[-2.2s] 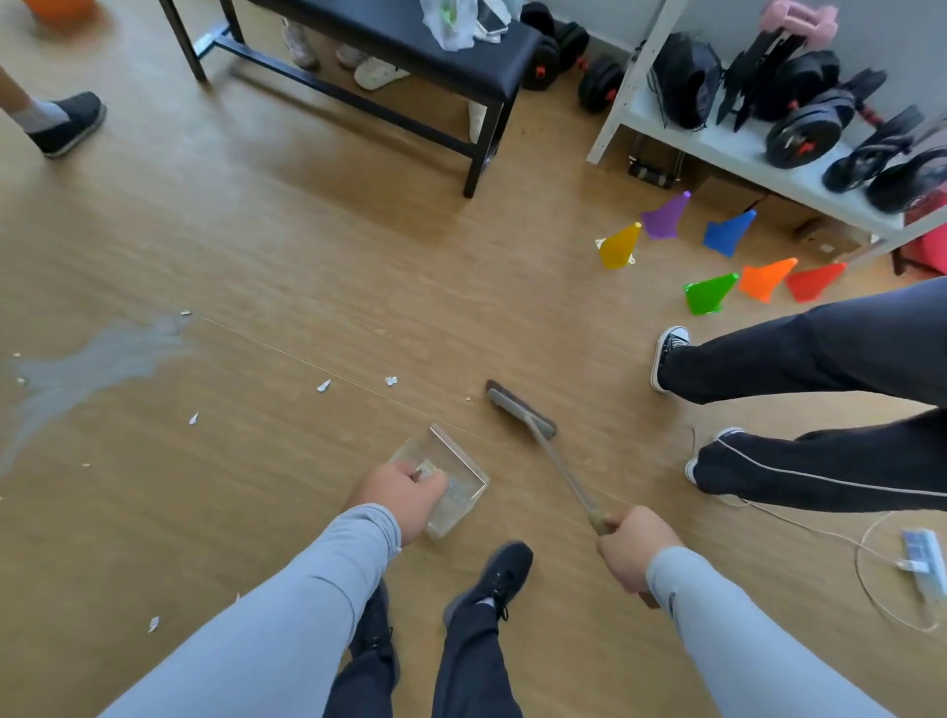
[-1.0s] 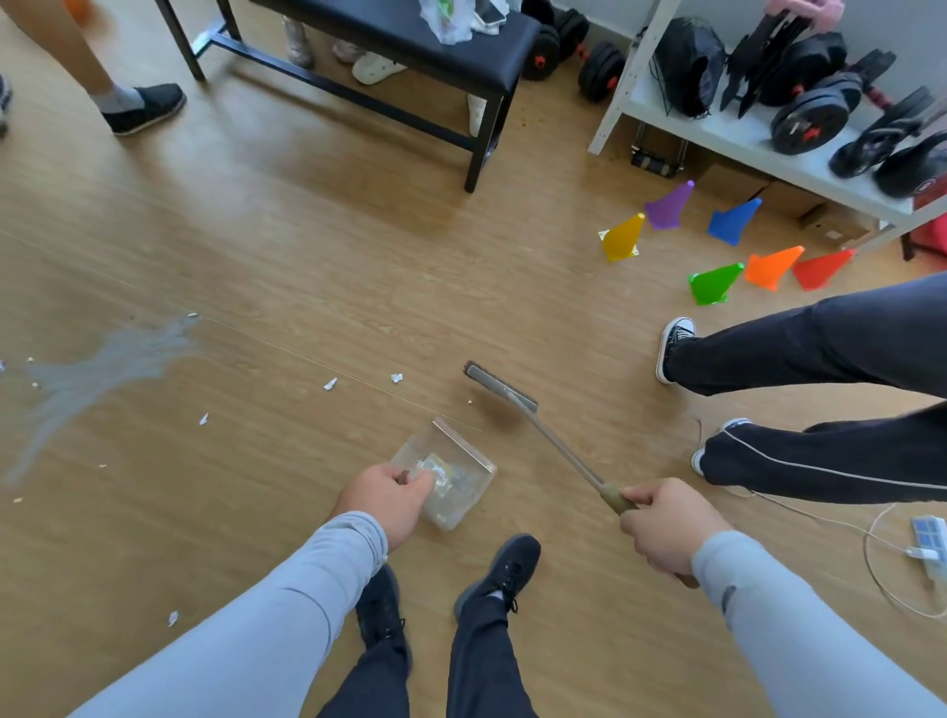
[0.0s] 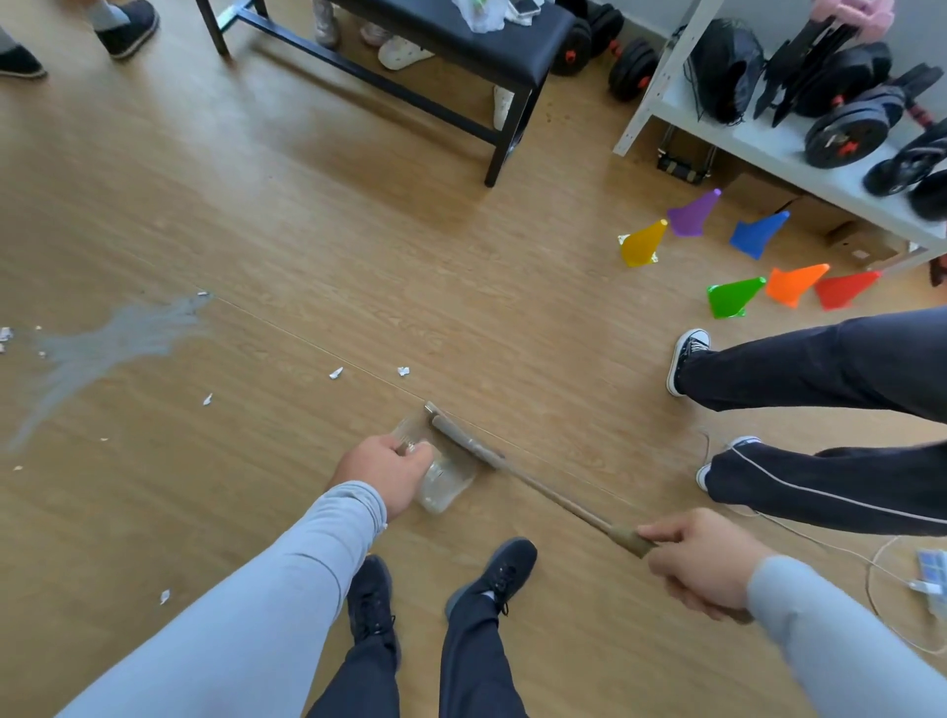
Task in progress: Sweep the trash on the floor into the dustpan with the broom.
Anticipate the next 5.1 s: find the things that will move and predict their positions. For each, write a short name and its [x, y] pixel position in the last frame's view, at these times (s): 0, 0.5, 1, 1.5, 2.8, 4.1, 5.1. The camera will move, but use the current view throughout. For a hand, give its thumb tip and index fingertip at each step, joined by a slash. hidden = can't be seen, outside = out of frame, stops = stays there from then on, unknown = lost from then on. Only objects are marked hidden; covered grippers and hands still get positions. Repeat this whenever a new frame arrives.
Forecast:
long-handled broom: [547, 494] [561, 470] [595, 471] [501, 371] [431, 382] [296, 373] [317, 376]
clear long-handled dustpan: [438, 462] [436, 462] [438, 469] [370, 434] [288, 404] [172, 431] [150, 445]
left hand: [416, 449]/[398, 472] [418, 455]/[400, 479] [395, 479]/[385, 513] [305, 433]/[308, 468] [292, 416]/[284, 445] [147, 433]/[136, 470] [143, 439]/[141, 472]
right hand: [661, 568]/[633, 540] [652, 558]/[629, 528] [720, 572]/[696, 535] [588, 437]/[570, 414] [567, 415]/[543, 407] [403, 353]/[396, 353] [420, 373]/[422, 380]

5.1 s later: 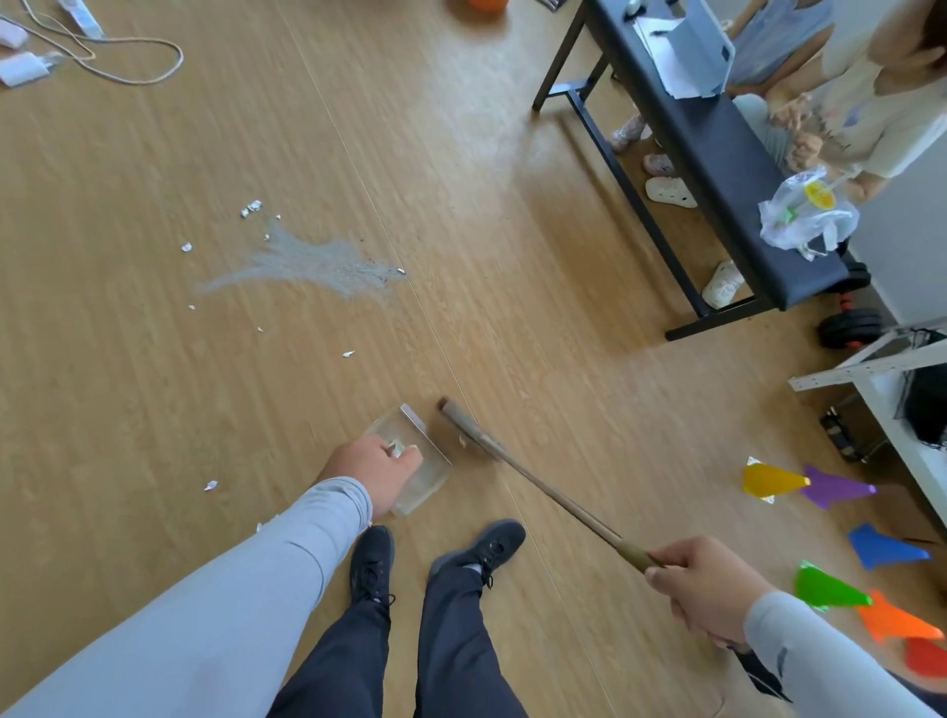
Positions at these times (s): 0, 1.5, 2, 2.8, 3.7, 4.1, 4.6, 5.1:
long-handled broom: [550, 491] [552, 467] [546, 464] [550, 484] [522, 465] [509, 473] [544, 425] [536, 429]
clear long-handled dustpan: [407, 459] [418, 457] [416, 458] [410, 459] [413, 449] [416, 452] [389, 435] [399, 391]
left hand: [406, 451]/[388, 476] [409, 449]/[388, 477] [409, 448]/[394, 471] [409, 448]/[387, 472] [407, 445]/[388, 472] [408, 447]/[390, 471] [306, 494]/[301, 518] [274, 586]/[277, 561]
right hand: [657, 573]/[650, 575] [633, 531]/[627, 529] [613, 536]/[605, 520] [656, 544]/[647, 531] [626, 542]/[614, 536] [579, 532]/[570, 531] [655, 515]/[640, 505] [624, 497]/[611, 485]

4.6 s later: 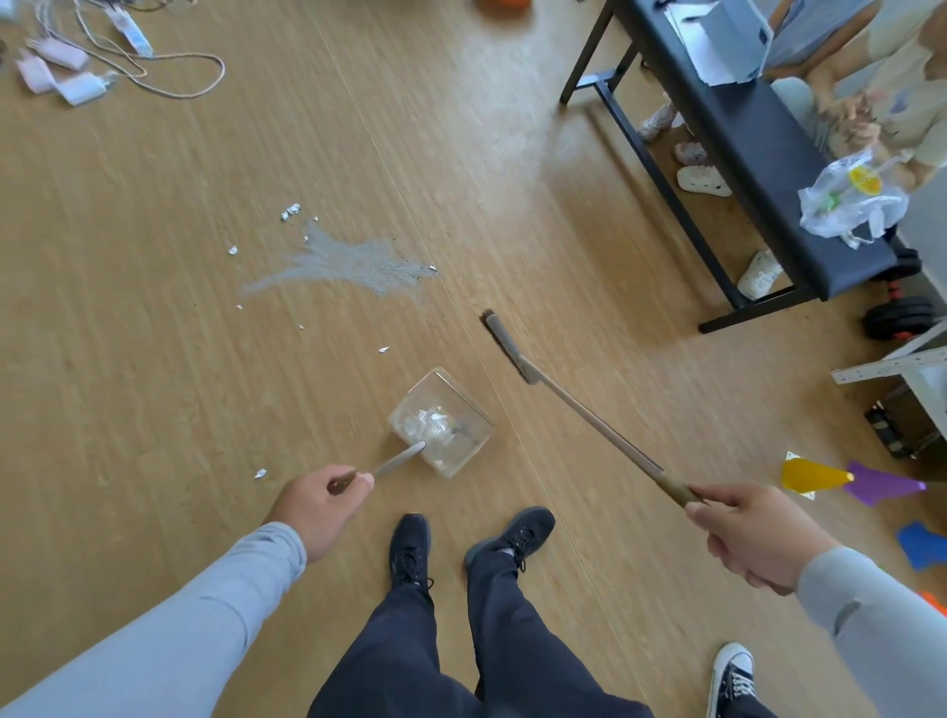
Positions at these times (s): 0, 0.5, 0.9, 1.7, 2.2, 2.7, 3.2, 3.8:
long-handled broom: [586, 416] [577, 420] [588, 409] [523, 319] [418, 296] [392, 317] [383, 325] [452, 197]
clear long-handled dustpan: [438, 425] [442, 385] [442, 386] [355, 387] [300, 330] [299, 324] [290, 324] [296, 245]
left hand: [365, 478]/[361, 500] [333, 563]/[334, 541] [365, 504]/[360, 502] [283, 404]/[279, 400] [264, 341]/[256, 341] [268, 320]/[262, 329] [270, 334]/[268, 338] [265, 259]/[260, 257]
right hand: [697, 502]/[682, 493] [666, 485]/[652, 474] [677, 479]/[666, 467] [620, 374]/[620, 392] [482, 351]/[464, 344] [490, 357]/[473, 351] [478, 354]/[465, 350] [507, 247]/[494, 251]

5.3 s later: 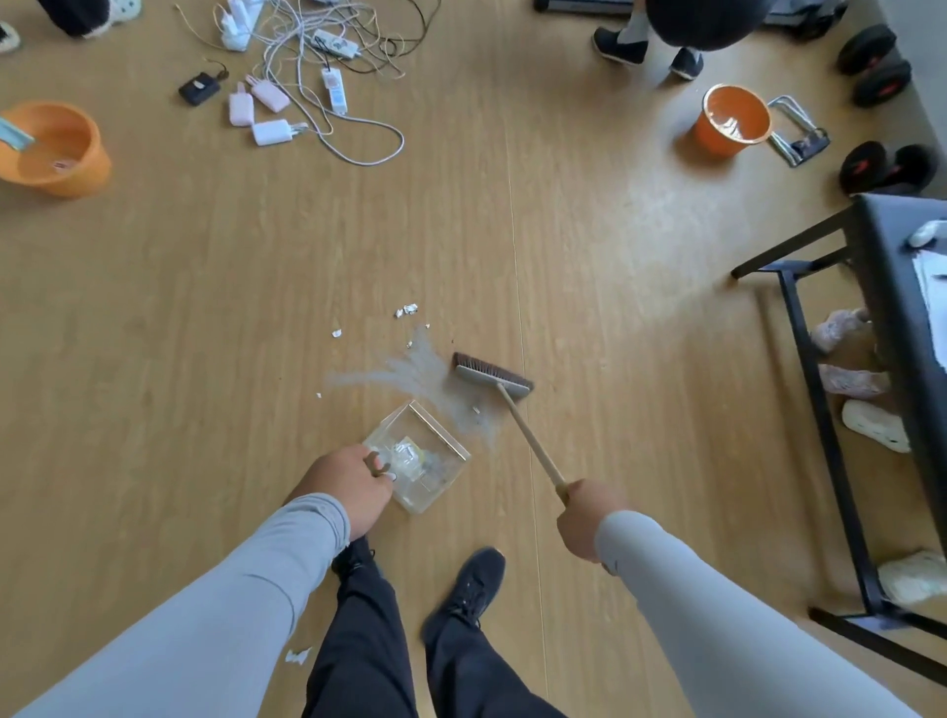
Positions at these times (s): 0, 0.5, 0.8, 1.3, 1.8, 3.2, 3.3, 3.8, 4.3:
long-handled broom: [528, 434] [593, 480] [552, 490] [562, 499] [518, 528] [548, 537] [530, 538] [562, 637] [492, 634]
clear long-handled dustpan: [416, 456] [428, 477] [443, 481] [438, 481] [438, 480] [412, 492] [411, 504] [402, 526] [410, 541]
tiny crumpled paper scrap: [476, 410] [475, 430] [473, 430] hidden hidden hidden hidden hidden hidden
left hand: [377, 470]/[372, 482] [393, 490]/[392, 498] [408, 479]/[403, 489] [406, 474]/[399, 490] [407, 471]/[400, 487] [383, 501]/[381, 498] [379, 513]/[376, 509] [370, 543]/[371, 543] [396, 551]/[389, 550]
right hand: [585, 517]/[565, 497] [702, 584]/[677, 575] [603, 573]/[598, 570] [702, 598]/[670, 577] [610, 613]/[595, 623] [625, 659]/[596, 645] [588, 665]/[557, 652] outside outside

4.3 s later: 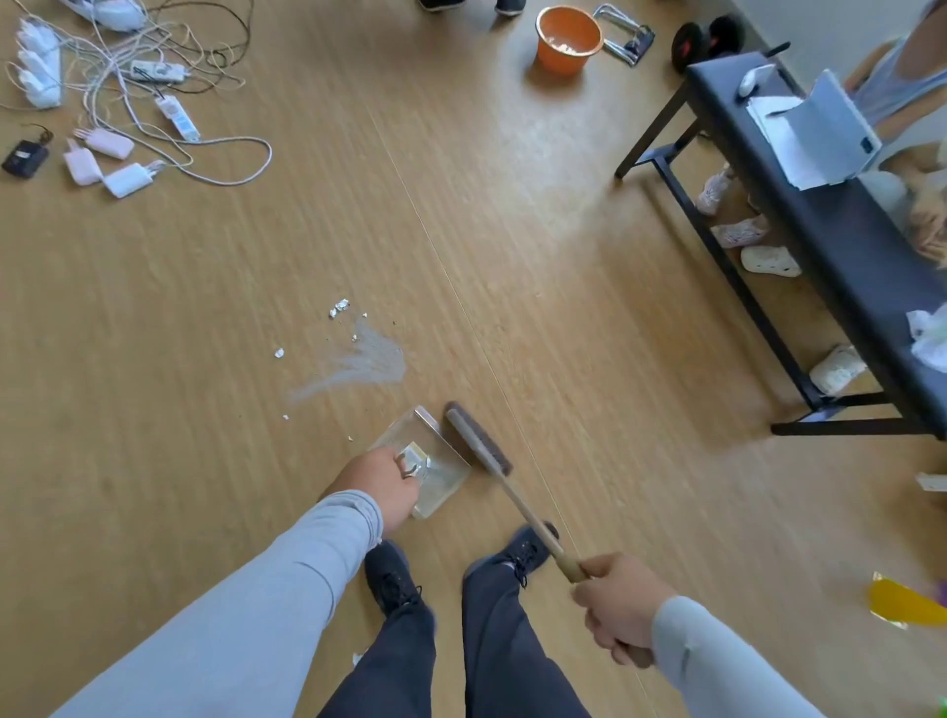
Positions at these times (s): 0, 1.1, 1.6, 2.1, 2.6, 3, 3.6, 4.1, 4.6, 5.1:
long-handled broom: [518, 503] [570, 512] [487, 502] [445, 468] [372, 447] [371, 379] [320, 370] [345, 347] [315, 322] [361, 356]
clear long-handled dustpan: [420, 462] [458, 457] [407, 460] [282, 535] [162, 579] [166, 511] [121, 472] [122, 435] [148, 387] [147, 393]
left hand: [411, 474]/[405, 477] [435, 466]/[438, 462] [429, 481]/[421, 478] [235, 569]/[237, 568] [1, 703]/outside outside outside outside outside outside
right hand: [600, 612]/[574, 608] [682, 625]/[663, 614] [582, 598]/[567, 605] [574, 555]/[555, 551] [487, 458]/[485, 467] [455, 354]/[466, 356] [409, 351]/[410, 365] [428, 334]/[433, 335] [404, 314]/[412, 315] [450, 359]/[451, 365]

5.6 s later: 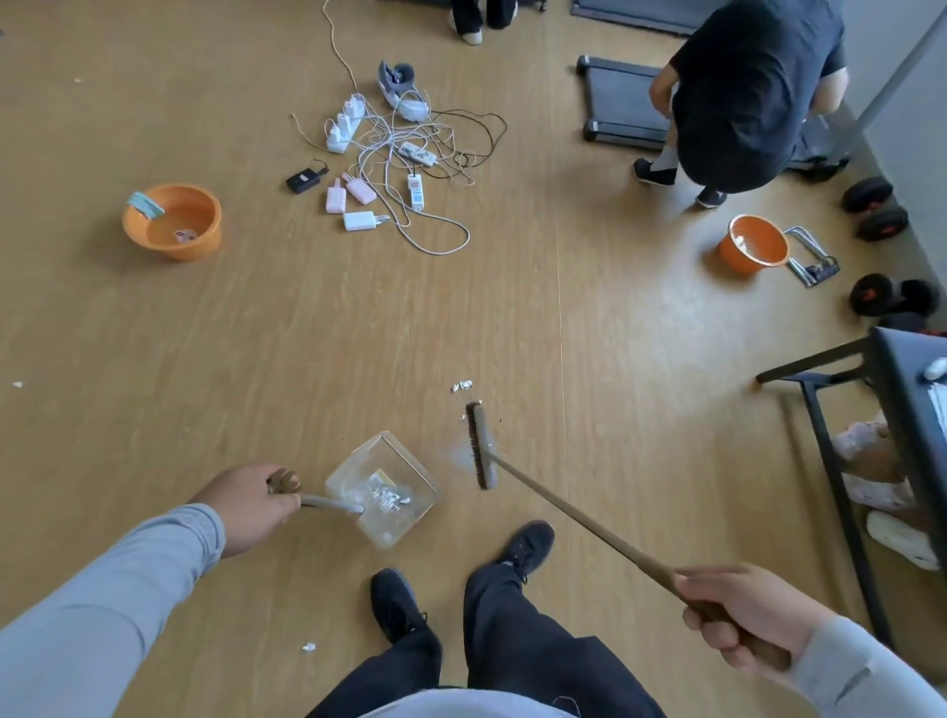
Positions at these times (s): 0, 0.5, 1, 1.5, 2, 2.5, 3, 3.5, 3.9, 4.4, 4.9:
long-handled broom: [577, 515] [570, 492] [527, 507] [537, 489] [494, 507] [508, 493] [540, 519] [509, 523] [524, 507] [552, 512] [542, 368]
clear long-handled dustpan: [380, 490] [424, 493] [439, 466] [430, 456] [432, 458] [437, 465] [431, 469] [424, 479] [414, 476] [415, 475] [461, 425]
patch of grey dust: [468, 449] [475, 438] [473, 431] [474, 414] stops
left hand: [292, 502]/[287, 511] [387, 488]/[382, 492] [414, 458]/[407, 465] [420, 456]/[410, 460] [419, 455]/[410, 458] [416, 461]/[410, 468] [403, 470]/[400, 470] [395, 479]/[393, 478] [392, 477]/[393, 471] [386, 478]/[384, 472] [422, 434]/[423, 437]
right hand: [684, 599]/[675, 604] [626, 578]/[615, 585] [552, 593]/[546, 598] [643, 578]/[623, 564] [572, 571]/[553, 582] [557, 562]/[555, 565] [639, 631]/[611, 603] [566, 617]/[549, 600] [602, 622]/[585, 605] [649, 607]/[624, 595] [597, 416]/[578, 416]

